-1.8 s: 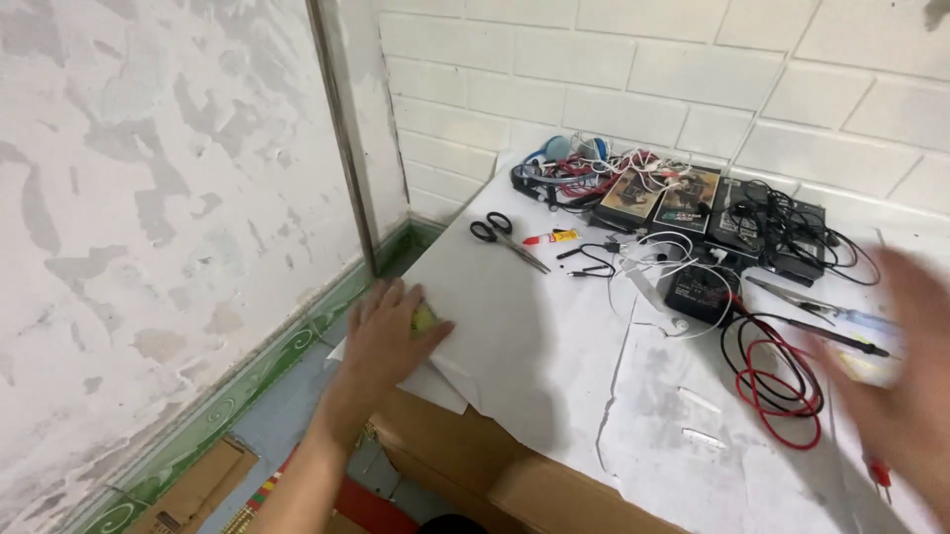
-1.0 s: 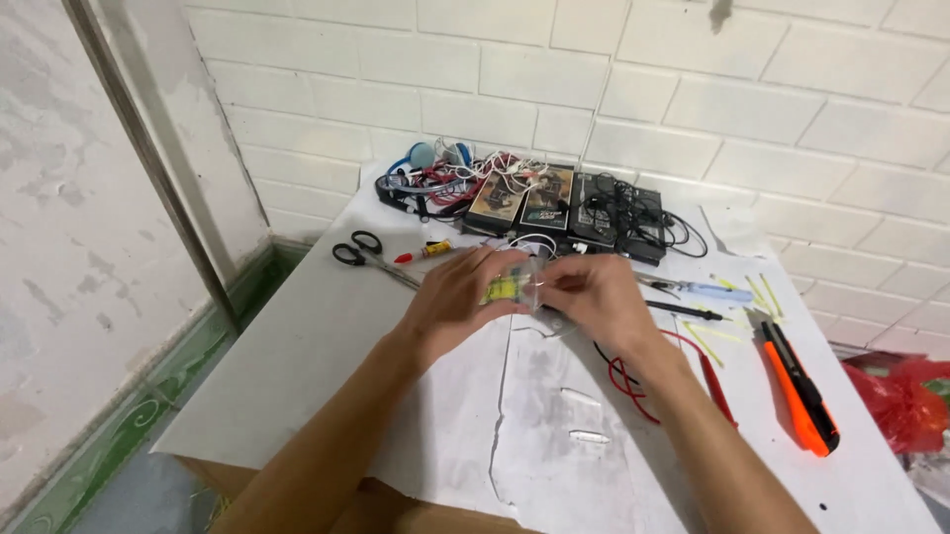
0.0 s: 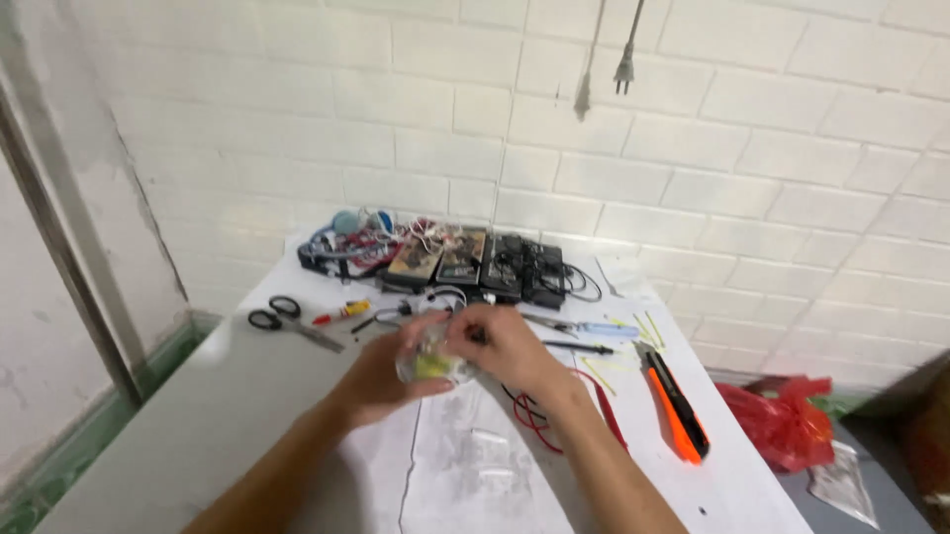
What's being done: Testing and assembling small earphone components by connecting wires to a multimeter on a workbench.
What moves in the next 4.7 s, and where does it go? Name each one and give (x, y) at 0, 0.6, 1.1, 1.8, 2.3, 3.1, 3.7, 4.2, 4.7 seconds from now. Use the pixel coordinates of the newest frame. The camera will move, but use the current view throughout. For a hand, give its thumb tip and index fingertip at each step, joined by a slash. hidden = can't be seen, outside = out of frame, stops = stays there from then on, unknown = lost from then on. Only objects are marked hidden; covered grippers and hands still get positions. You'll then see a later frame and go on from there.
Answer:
clear and yellow packet of cotton swabs: (432, 359) (410, 346) (291, 370) (276, 403) stops
yellow-stemmed cotton swab: hidden hidden (786, 204) (516, 433) (507, 442) (521, 416) (515, 434) (536, 424) (559, 404)
small white earphone remote casing: (496, 475) (496, 475) (496, 475) (496, 475) (501, 476) (506, 448) (502, 455) (506, 455) (498, 442)
left hand: (454, 389)/(447, 319) (442, 374)/(422, 298) (299, 333)/(302, 319) (489, 485)/(484, 442) (484, 476)/(480, 459) (489, 457)/(486, 444) (486, 461)/(486, 445) (483, 455)/(485, 450) (483, 437)/(483, 421)
right hand: (444, 347)/(448, 338) (432, 323)/(425, 313) (763, 209)/(790, 218) (521, 421)/(526, 427) (509, 438)/(503, 432) (518, 414)/(507, 412) (512, 432)/(496, 426) (533, 435)/(538, 446) (557, 390)/(555, 412)

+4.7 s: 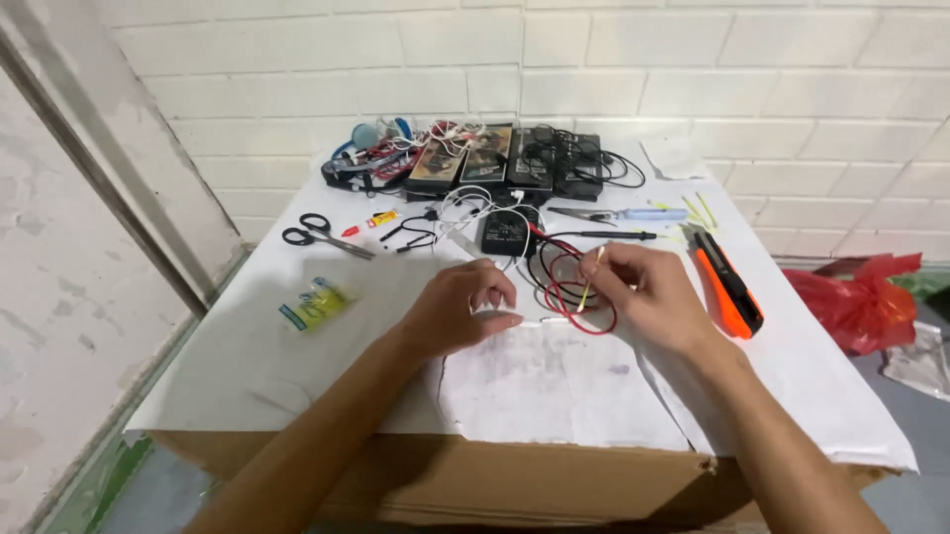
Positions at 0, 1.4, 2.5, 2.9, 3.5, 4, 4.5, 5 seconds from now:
yellow-stemmed cotton swab: (589, 280) (570, 200) (564, 218) (562, 225) (568, 226) (564, 237) (592, 222) (563, 226)
small white earphone remote casing: (530, 323) (533, 215) (532, 242) (532, 236) (533, 238) (534, 241) (536, 250) (534, 240)
left hand: (514, 319)/(513, 304) (530, 222)/(531, 211) (551, 264)/(546, 261) (531, 250)/(532, 227) (529, 254)/(532, 227) (530, 257)/(535, 231) (530, 267)/(540, 241) (531, 259)/(540, 225)
right hand: (587, 266)/(586, 288) (567, 201)/(561, 189) (555, 236)/(565, 222) (553, 222)/(550, 216) (557, 214)/(558, 210) (547, 232)/(547, 229) (581, 207)/(579, 207) (554, 221)/(557, 222)

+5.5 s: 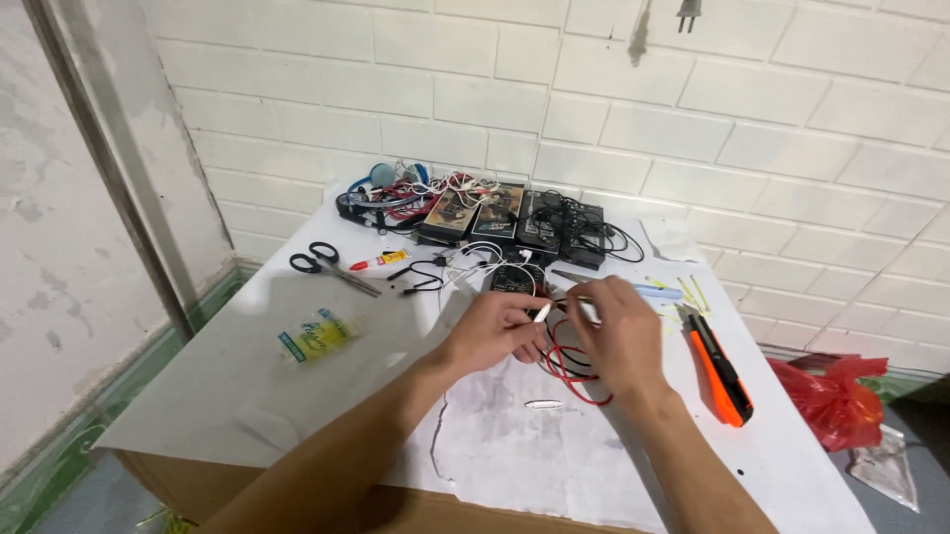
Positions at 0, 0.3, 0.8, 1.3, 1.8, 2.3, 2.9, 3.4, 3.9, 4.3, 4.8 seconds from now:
yellow-stemmed cotton swab: (579, 301) (571, 306) (565, 313) (581, 293) (597, 272) (567, 300) (572, 307) (569, 305) (585, 301) (573, 317) (581, 303)
left hand: (541, 328)/(549, 303) (542, 329)/(550, 302) (545, 326)/(546, 295) (542, 320)/(545, 290) (549, 319)/(551, 309) (541, 324)/(546, 312) (542, 315)/(546, 295) (540, 310)/(537, 301) (538, 310)/(534, 295) (535, 310)/(536, 291) (537, 301)/(541, 289)
right hand: (571, 299)/(572, 298) (565, 307)/(569, 309) (560, 311)/(557, 310) (581, 295)/(571, 293) (581, 289)/(588, 277) (558, 311)/(564, 296) (565, 314)/(563, 300) (560, 317)/(555, 304) (570, 314)/(567, 303) (567, 324)/(555, 313) (574, 312)/(565, 301)

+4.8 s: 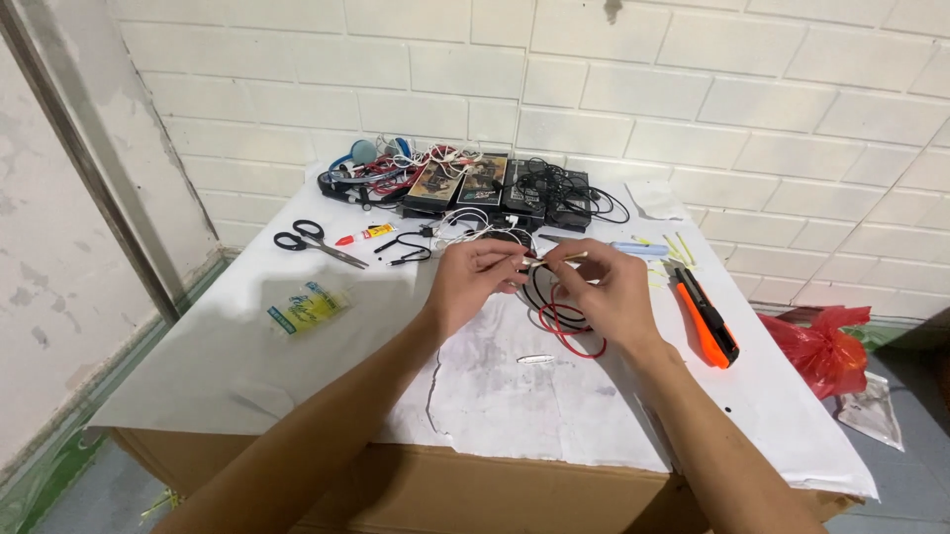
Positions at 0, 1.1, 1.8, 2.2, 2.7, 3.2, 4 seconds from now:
yellow-stemmed cotton swab: (564, 258) (573, 258) (566, 261) (595, 235) (556, 258) (553, 266) (569, 257)
left hand: (521, 260)/(524, 249) (522, 263)/(527, 246) (520, 264)/(527, 244) (519, 257)/(523, 239) (526, 273)/(526, 246) (530, 277)/(530, 251) (532, 296)/(538, 248)
right hand: (558, 267)/(548, 256) (573, 261)/(560, 248) (568, 272)/(556, 260) (590, 244)/(587, 234) (571, 245)/(561, 256) (549, 266)/(549, 264) (568, 254)/(565, 251)

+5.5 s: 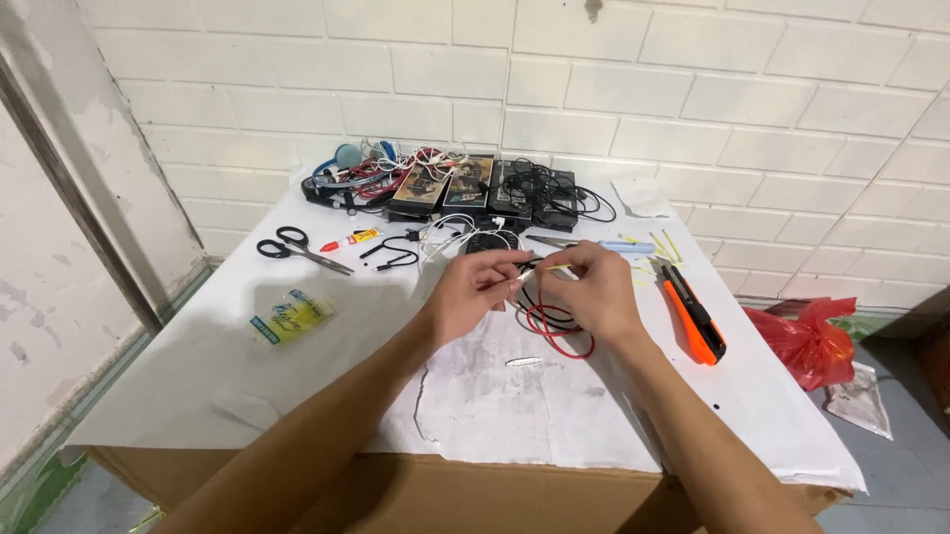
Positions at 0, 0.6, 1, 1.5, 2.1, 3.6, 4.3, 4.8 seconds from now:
left hand: (515, 287)/(525, 254) (516, 279)/(528, 253) (517, 284)/(527, 261) (520, 279)/(526, 258) (516, 283)/(525, 266) (517, 286)/(523, 279) (519, 280)/(527, 269) (514, 287)/(518, 244)
right hand: (540, 277)/(540, 269) (545, 252)/(547, 245) (534, 266)/(532, 265) (533, 275)/(533, 268) (532, 271)/(533, 269) (530, 283)/(532, 276) (535, 271)/(535, 267) (534, 271)/(534, 264)

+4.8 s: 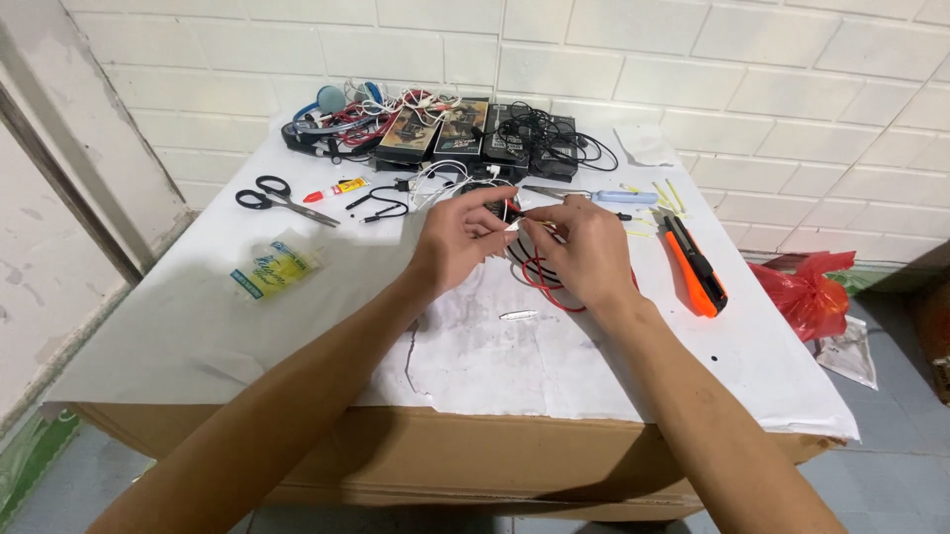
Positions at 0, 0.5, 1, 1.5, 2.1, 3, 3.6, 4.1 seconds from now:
yellow-stemmed cotton swab: (540, 223) (544, 218) (545, 218) (548, 208) (539, 214) (545, 217) (555, 208) (555, 206)
left hand: (508, 239)/(513, 192) (506, 229)/(508, 190) (501, 226)/(504, 194) (498, 228)/(505, 195) (505, 232)/(510, 203) (507, 220)/(511, 185) stops
right hand: (529, 221)/(529, 214) (530, 216)/(534, 214) (533, 218)/(530, 217) (547, 211)/(547, 208) (529, 217)/(532, 215) (529, 220)/(529, 216) (553, 211)/(550, 207) (551, 206)/(547, 201)

